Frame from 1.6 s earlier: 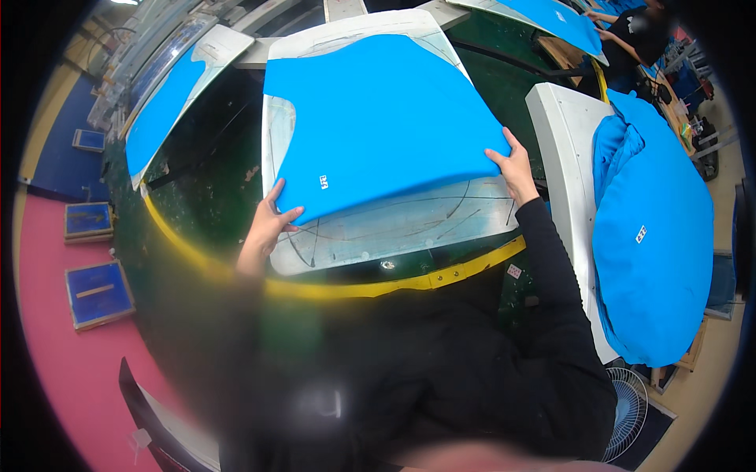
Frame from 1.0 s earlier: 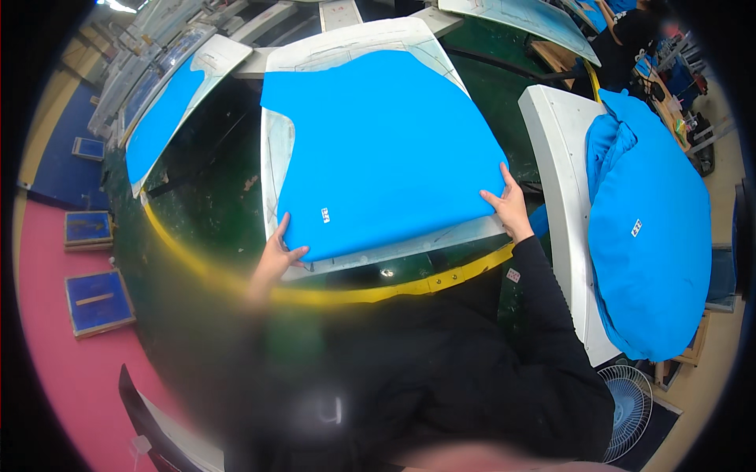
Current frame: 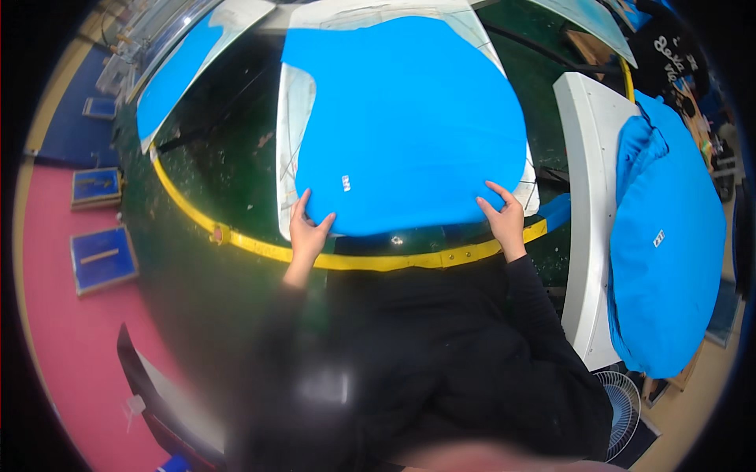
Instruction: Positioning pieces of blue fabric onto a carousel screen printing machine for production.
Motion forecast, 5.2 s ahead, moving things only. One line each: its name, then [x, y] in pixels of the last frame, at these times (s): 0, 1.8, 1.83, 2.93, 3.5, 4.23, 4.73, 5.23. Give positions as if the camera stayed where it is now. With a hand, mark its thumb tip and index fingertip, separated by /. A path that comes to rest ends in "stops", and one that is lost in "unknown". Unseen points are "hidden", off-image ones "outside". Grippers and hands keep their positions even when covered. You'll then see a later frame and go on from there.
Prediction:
blue fabric panel: [404, 127] [387, 121] [387, 120] [388, 127] [212, 59] stops
blue fabric panel: [667, 236] [667, 236] [667, 236] [667, 236] [667, 236] [673, 272] [685, 204] [437, 56]
left hand: [332, 216]/[309, 191] [293, 59]/[293, 64] [292, 61]/[292, 66] [309, 180]/[293, 173] [355, 181]/[327, 151] [663, 220]/[644, 196] [680, 110]/[679, 88] outside
right hand: [481, 201]/[488, 183] [498, 231]/[503, 227] [499, 232]/[503, 227] [491, 219]/[493, 217] [608, 263]/[619, 254] [640, 261]/[643, 260] [714, 314]/[717, 304] unknown

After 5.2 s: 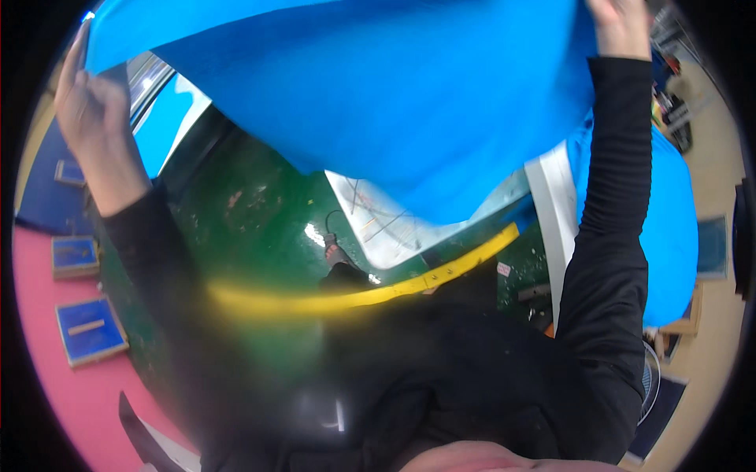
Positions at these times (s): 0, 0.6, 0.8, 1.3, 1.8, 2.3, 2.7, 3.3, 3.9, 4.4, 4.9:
blue fabric panel: [396, 94] [210, 78] [184, 60] [353, 115] [372, 146] [375, 159] [373, 162] [375, 167] [376, 166] [164, 139] [164, 139]
blue fabric panel: [664, 230] [664, 230] [664, 230] [664, 230] [664, 230] [664, 230] [664, 230] [664, 230] [664, 230] [649, 240] [661, 246]

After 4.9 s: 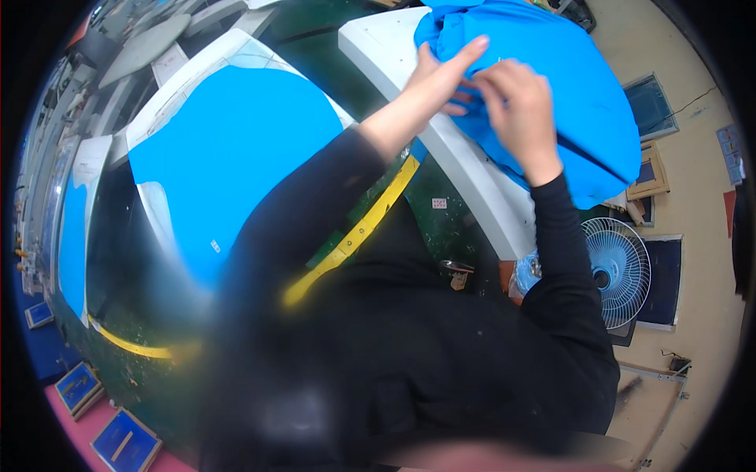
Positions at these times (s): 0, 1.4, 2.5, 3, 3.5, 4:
blue fabric panel: [543, 88] [157, 174] [219, 149] [230, 159] [231, 169] [232, 169]
left hand: [468, 58]/[435, 53] [40, 244]/[42, 238] [195, 240]/[178, 227] [217, 269]/[194, 254] [224, 277]/[197, 262] [230, 283]/[203, 270]
right hand: [486, 82]/[489, 81] [169, 18]/[167, 18] [303, 94]/[306, 71] [324, 129]/[327, 101] [333, 139]/[333, 110] [340, 147]/[339, 117]

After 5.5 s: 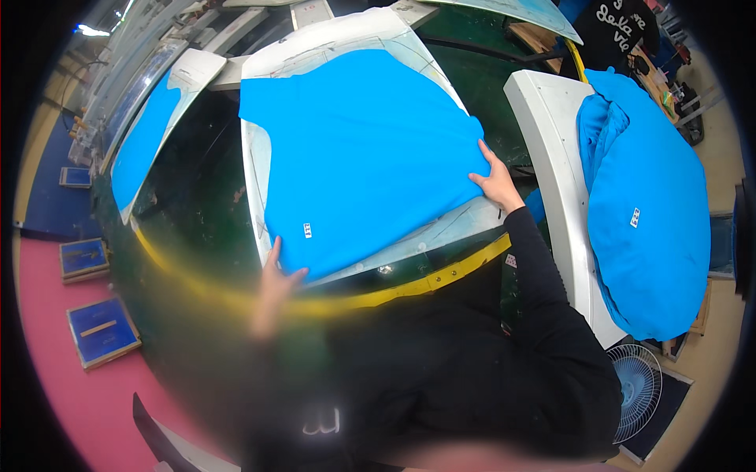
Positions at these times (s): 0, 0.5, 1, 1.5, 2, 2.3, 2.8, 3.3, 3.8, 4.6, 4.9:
blue fabric panel: [360, 159] [366, 161] [367, 167] [369, 167] [360, 167] [362, 165] [214, 132] stops
blue fabric panel: [647, 210] [647, 210] [647, 210] [647, 210] [647, 210] [647, 210] [647, 210] [647, 210] [658, 231] [664, 232] [674, 246]
left hand: [302, 273]/[278, 238] [304, 273]/[281, 240] [303, 271]/[285, 253] [302, 280]/[280, 253] [380, 242]/[361, 201] [422, 174]/[417, 137] [290, 174]/[262, 164] [504, 218]/[500, 186] [630, 199]/[614, 208] [645, 200]/[624, 208] [680, 220]/[659, 200]
right hand: [469, 178]/[480, 141] [471, 183]/[484, 149] [469, 197]/[470, 179] [460, 182]/[461, 161] [410, 116]/[412, 96] [434, 123]/[437, 103] [591, 239]/[600, 222] [603, 232]/[609, 233] [633, 230]/[633, 231] [686, 235]/[682, 230] [670, 243]/[673, 240]

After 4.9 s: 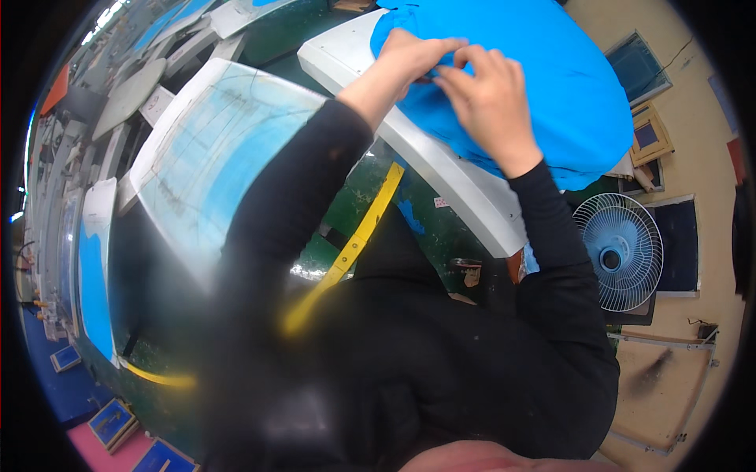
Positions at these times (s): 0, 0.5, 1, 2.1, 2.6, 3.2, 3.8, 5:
blue fabric panel: [526, 83] [500, 37] [188, 119] [179, 181] [210, 192] [218, 202] [217, 205] [219, 218]
left hand: [462, 43]/[429, 50] [408, 6]/[416, 13] [47, 252]/[55, 215] [164, 259]/[154, 248] [210, 291]/[195, 277] [226, 301]/[205, 289] [230, 308]/[207, 297] [242, 320]/[222, 310]
right hand: [445, 83]/[445, 74] [610, 51]/[597, 44] unknown

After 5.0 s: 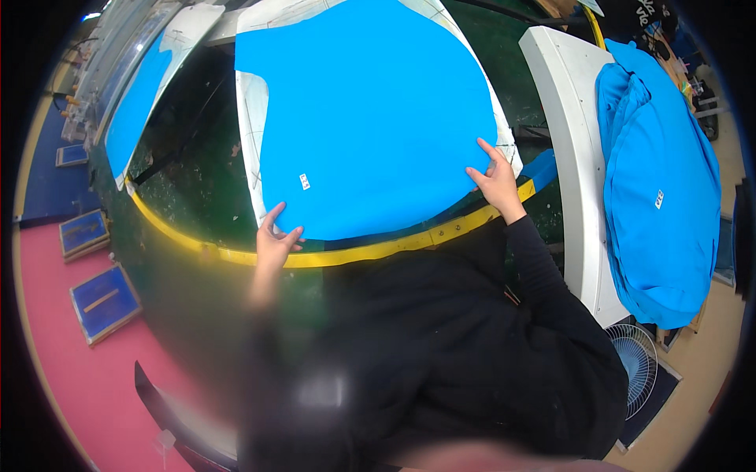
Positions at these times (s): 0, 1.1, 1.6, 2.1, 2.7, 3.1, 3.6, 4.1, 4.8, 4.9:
blue fabric panel: [369, 120] [392, 114] stops
blue fabric panel: [661, 189] [661, 189] [668, 233] [668, 227] [663, 223] [603, 133] [486, 11] outside [451, 34] [446, 40]
left hand: [301, 230]/[283, 205] [295, 205]/[268, 186] [522, 198]/[528, 154] [629, 181]/[618, 180] [638, 201]/[640, 191] [575, 42]/[589, 31] outside unknown
right hand: [468, 169]/[478, 140] [508, 111]/[519, 96] [623, 197]/[629, 200] [702, 280]/[705, 289] [701, 279]/[700, 287] [730, 235]/[729, 233] outside unknown

